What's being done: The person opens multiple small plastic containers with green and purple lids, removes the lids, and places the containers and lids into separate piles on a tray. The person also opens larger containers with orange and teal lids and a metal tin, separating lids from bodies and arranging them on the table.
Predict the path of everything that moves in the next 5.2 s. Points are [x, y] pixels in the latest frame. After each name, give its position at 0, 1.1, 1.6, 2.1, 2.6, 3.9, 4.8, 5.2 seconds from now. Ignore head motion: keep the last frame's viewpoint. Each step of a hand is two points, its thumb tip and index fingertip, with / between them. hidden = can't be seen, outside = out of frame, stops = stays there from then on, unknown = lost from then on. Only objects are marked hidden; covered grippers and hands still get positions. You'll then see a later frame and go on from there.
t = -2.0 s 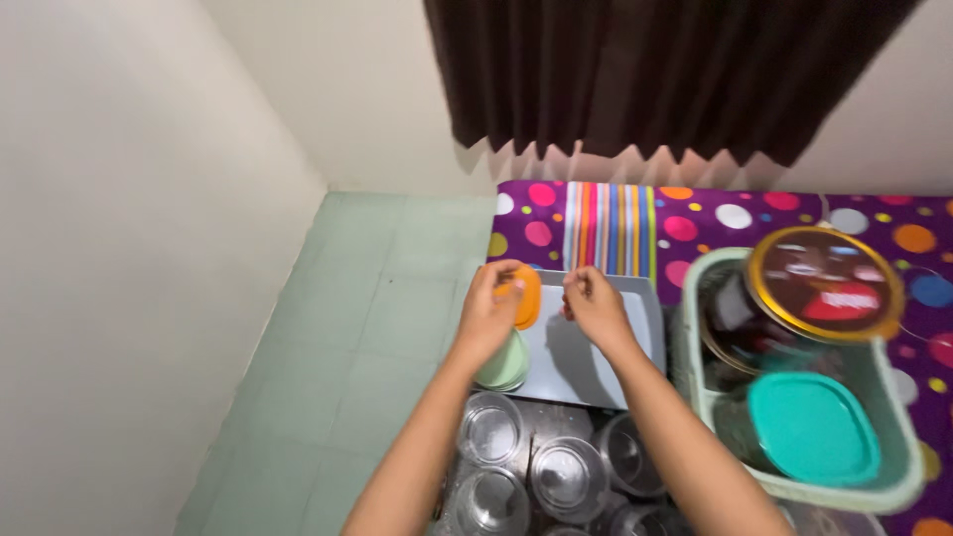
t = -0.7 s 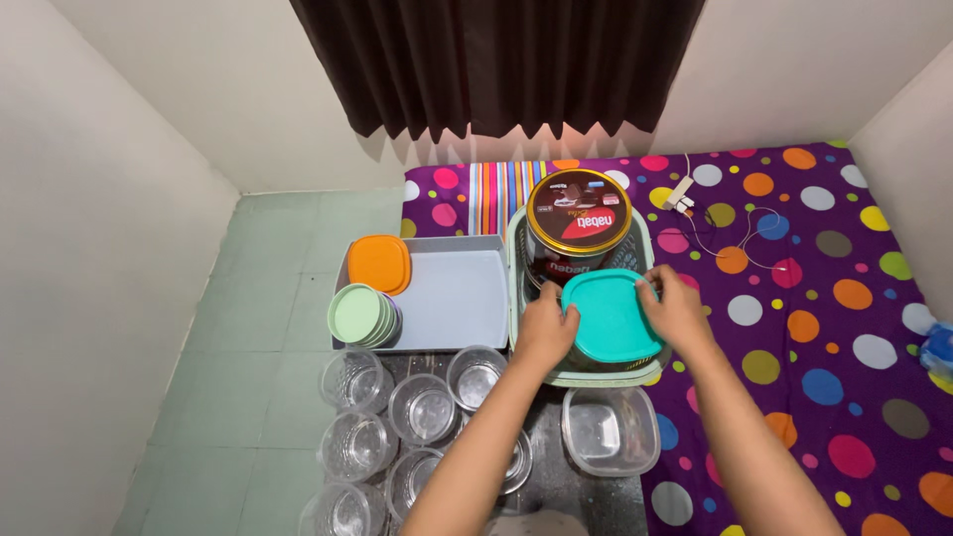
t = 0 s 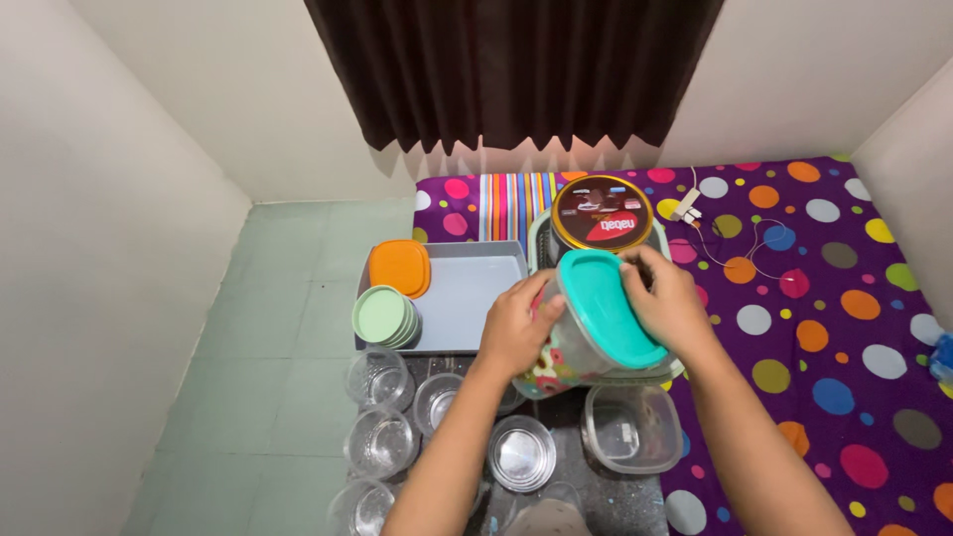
teal plastic lid: [610, 308] outside [481, 520] outside outside [623, 510] [393, 240] [399, 261]
large clear square container: [569, 348] outside [527, 522] [510, 501] outside [622, 513] stops
left hand: [567, 297]/[560, 271] [488, 467]/[512, 459] [484, 448]/[510, 460] [417, 460]/[482, 426] [560, 493]/[603, 483] [547, 464]/[587, 475] [365, 240]/[359, 230] [375, 253]/[371, 258]
right hand: [623, 271]/[623, 263] [437, 452]/[461, 469] [499, 456]/[530, 450] [765, 423]/[744, 439] outside/[678, 523] outside/[671, 527] [415, 238]/[426, 227] [422, 259]/[432, 247]

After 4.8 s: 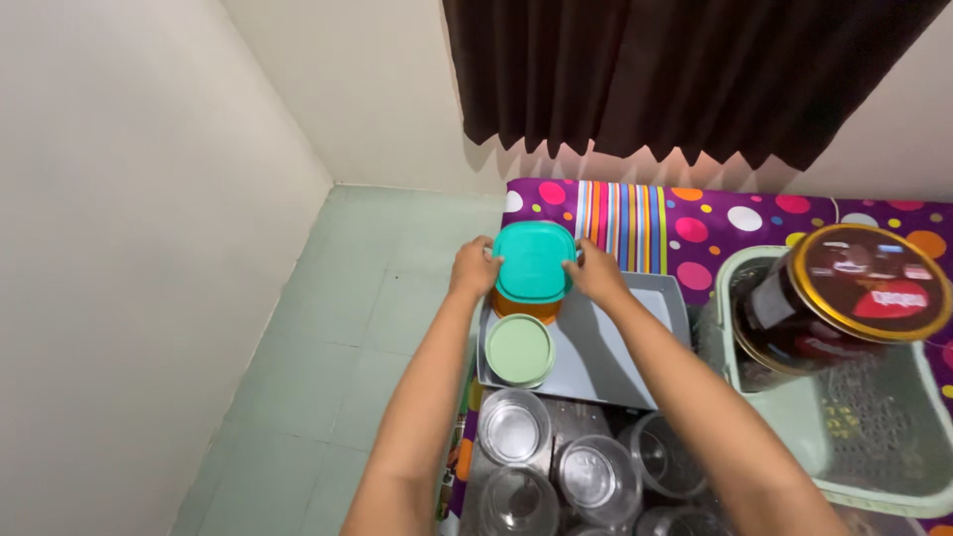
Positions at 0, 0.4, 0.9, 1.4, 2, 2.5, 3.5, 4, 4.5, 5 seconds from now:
teal plastic lid: [533, 262] [526, 283] [526, 284] [543, 286] stops
Nabati tin body: [804, 313] [804, 313] [804, 313] [804, 313] [804, 313] [804, 313] [778, 385] outside outside outside
Nabati tin lid: [871, 281] [871, 281] [871, 281] [871, 281] [871, 281] [871, 281] [891, 334] outside outside outside
left hand: [501, 259]/[493, 245] [501, 271]/[491, 275] [501, 258]/[498, 259] [578, 465]/[582, 440] outside/[801, 522] [890, 390]/[822, 272] outside/[864, 262] outside outside/[750, 535] outside
right hand: [562, 263]/[574, 250] [555, 284]/[567, 271] [556, 292]/[570, 279] [748, 442]/[744, 423] outside/[908, 523] [937, 390]/outside outside outside outside outside

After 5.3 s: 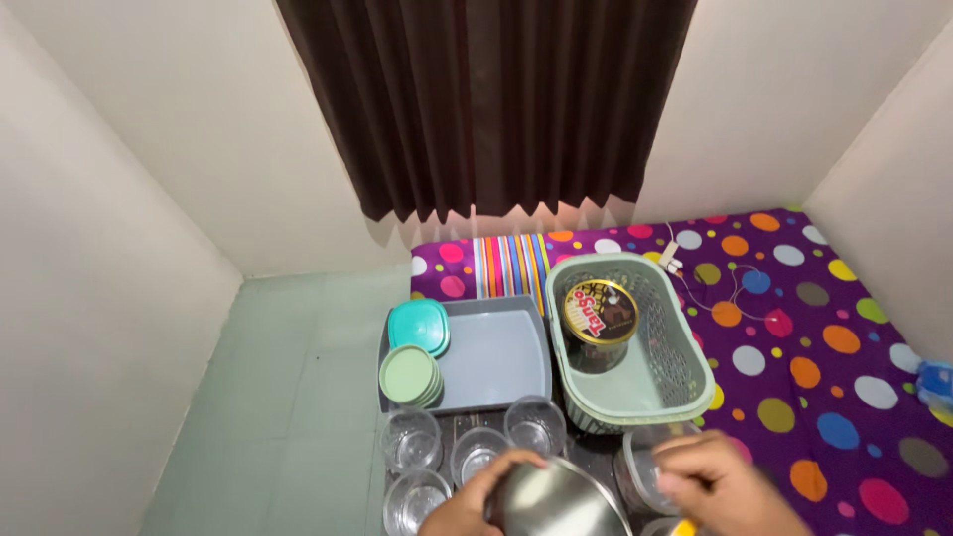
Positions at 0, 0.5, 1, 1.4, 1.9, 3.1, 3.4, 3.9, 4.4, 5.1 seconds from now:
Nabati tin body: [557, 506] [523, 425] [508, 345] [508, 320] [506, 319] [497, 287] [506, 275] [535, 268] [552, 257] [631, 316]
Nabati tin lid: [683, 527] [702, 423] [710, 413] [710, 406] [724, 391] [757, 389] [671, 372] [649, 373] [753, 365] [883, 398]
Tango tin body: [596, 348] [596, 348] [596, 348] [596, 348] [596, 348] [596, 348] [596, 348] [596, 348] [637, 283] [735, 269]
Tango tin lid: [599, 311] [599, 311] [599, 311] [599, 311] [599, 311] [599, 311] [599, 311] [602, 309] [682, 253] [828, 245]
left hand: outside/[541, 461] [527, 512]/[469, 432] [528, 399]/[467, 363] [525, 356]/[473, 320] [526, 345]/[484, 337] [525, 325]/[475, 324] [535, 318]/[480, 312] [560, 318]/[502, 304] [576, 317]/[511, 298] [635, 356]/[597, 333]
right hand: [657, 484]/[696, 480] [789, 402]/[762, 429] [795, 399]/[758, 408] [754, 410]/[760, 425] [775, 398]/[771, 401] [689, 302]/[685, 304] [613, 310]/[646, 310] [614, 313]/[621, 338] [712, 265]/[700, 282] [858, 271]/[842, 289]

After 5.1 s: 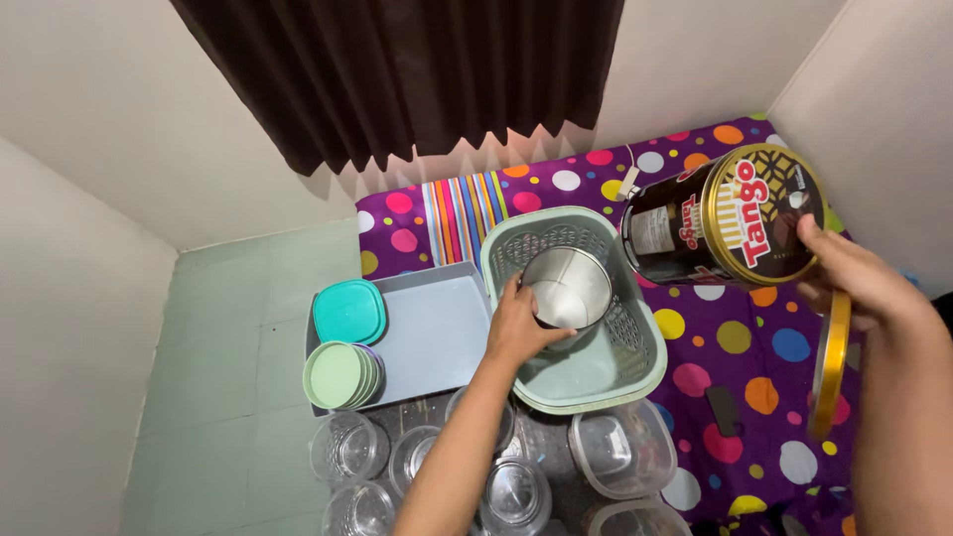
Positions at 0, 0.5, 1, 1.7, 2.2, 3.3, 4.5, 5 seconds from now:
Nabati tin body: [564, 292] [553, 304] [531, 323] [531, 323] [531, 323] [531, 323] outside outside
Nabati tin lid: [829, 365] [783, 365] [659, 389] [435, 305] [378, 268] [428, 310] stops
Tango tin body: [673, 231] [631, 240] [476, 260] [217, 325] [151, 375] [156, 396] outside [118, 521]
Tango tin lid: [765, 213] [709, 221] [533, 284] [200, 398] [125, 445] [123, 473] outside outside
left hand: [571, 335]/[530, 312] [563, 349]/[524, 307] [424, 302]/[469, 282] [182, 411]/[230, 357] [110, 467]/[161, 408] [95, 493]/[152, 429] outside outside
right hand: [808, 222]/[792, 240] [747, 224]/[728, 250] [590, 257]/[584, 232] [440, 292]/[461, 299] [367, 298]/[373, 291] [445, 324]/[449, 309] outside outside

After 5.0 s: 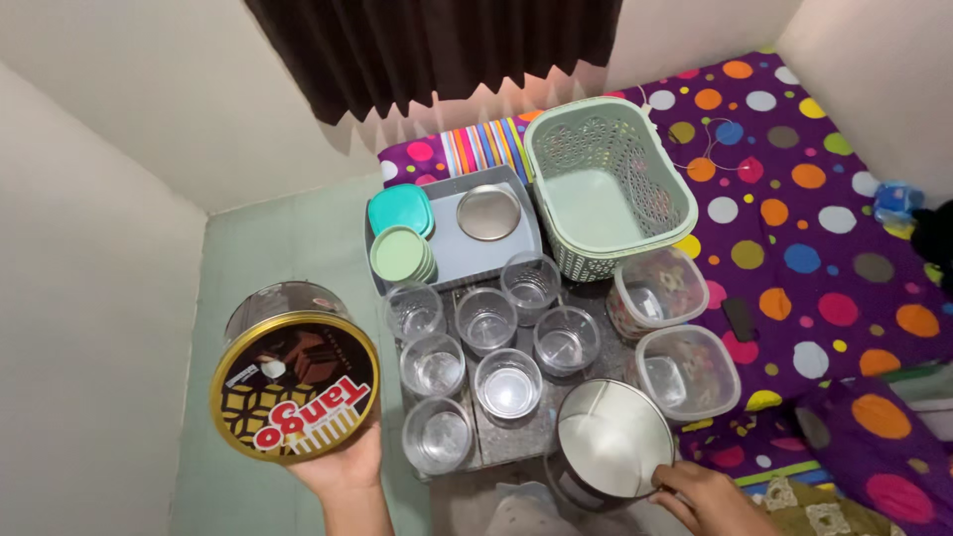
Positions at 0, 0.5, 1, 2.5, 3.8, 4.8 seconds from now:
Nabati tin body: [610, 442] [587, 410] [596, 390] stops
Tango tin body: [289, 316] [312, 285] [322, 284] [431, 476] [496, 412] [426, 354]
Tango tin lid: [295, 387] [313, 350] [327, 350] [526, 481] [528, 410] [471, 209]
left hand: [260, 416]/[296, 363] [268, 373]/[312, 330] [282, 368]/[323, 330] [448, 488]/[511, 428] [509, 419]/[535, 403] [402, 393]/[408, 353]
right hand: [654, 504]/[654, 482] [620, 461]/[622, 441] [628, 471]/[613, 418] [490, 410]/[500, 413] [524, 388]/[523, 385] [476, 213]/[479, 209]

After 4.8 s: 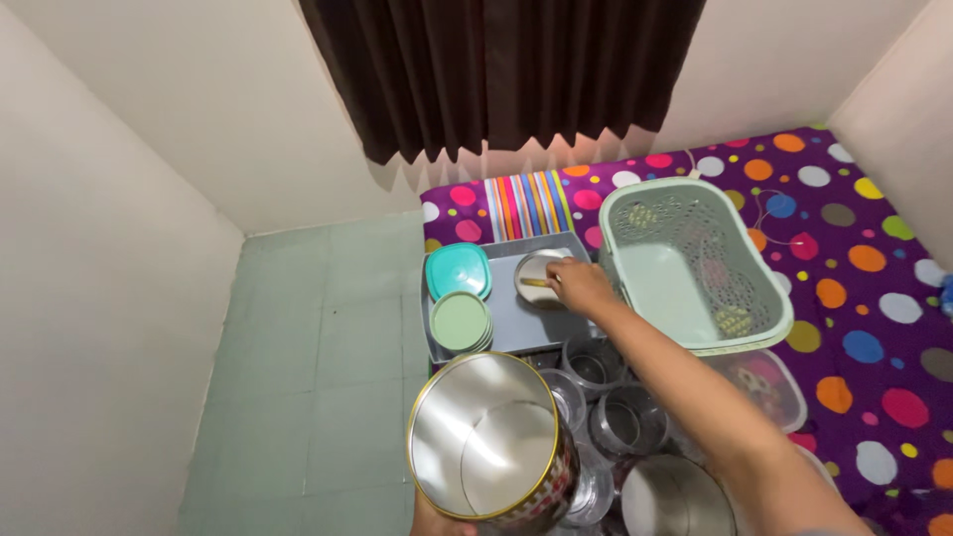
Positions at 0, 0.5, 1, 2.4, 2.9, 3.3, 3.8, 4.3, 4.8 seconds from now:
Tango tin body: [491, 442] [481, 417] [690, 291] [664, 301] [614, 358] [588, 375] [619, 406] [663, 393] [715, 392]
left hand: [471, 493]/[466, 433] [502, 492]/[477, 429] [669, 379]/[613, 258] [592, 287]/[593, 270] [556, 363]/[555, 331] [531, 376]/[548, 360] [562, 405]/[573, 372] [570, 407]/[563, 358] [557, 438]/[561, 418]
right hand: [548, 284]/[551, 280] [540, 286]/[542, 284] [787, 306]/[727, 284] [732, 332]/[723, 292] [677, 418]/[685, 346] [814, 394]/[821, 371] [870, 506]/[855, 460] [728, 421]/[728, 375] [776, 434]/[788, 393]

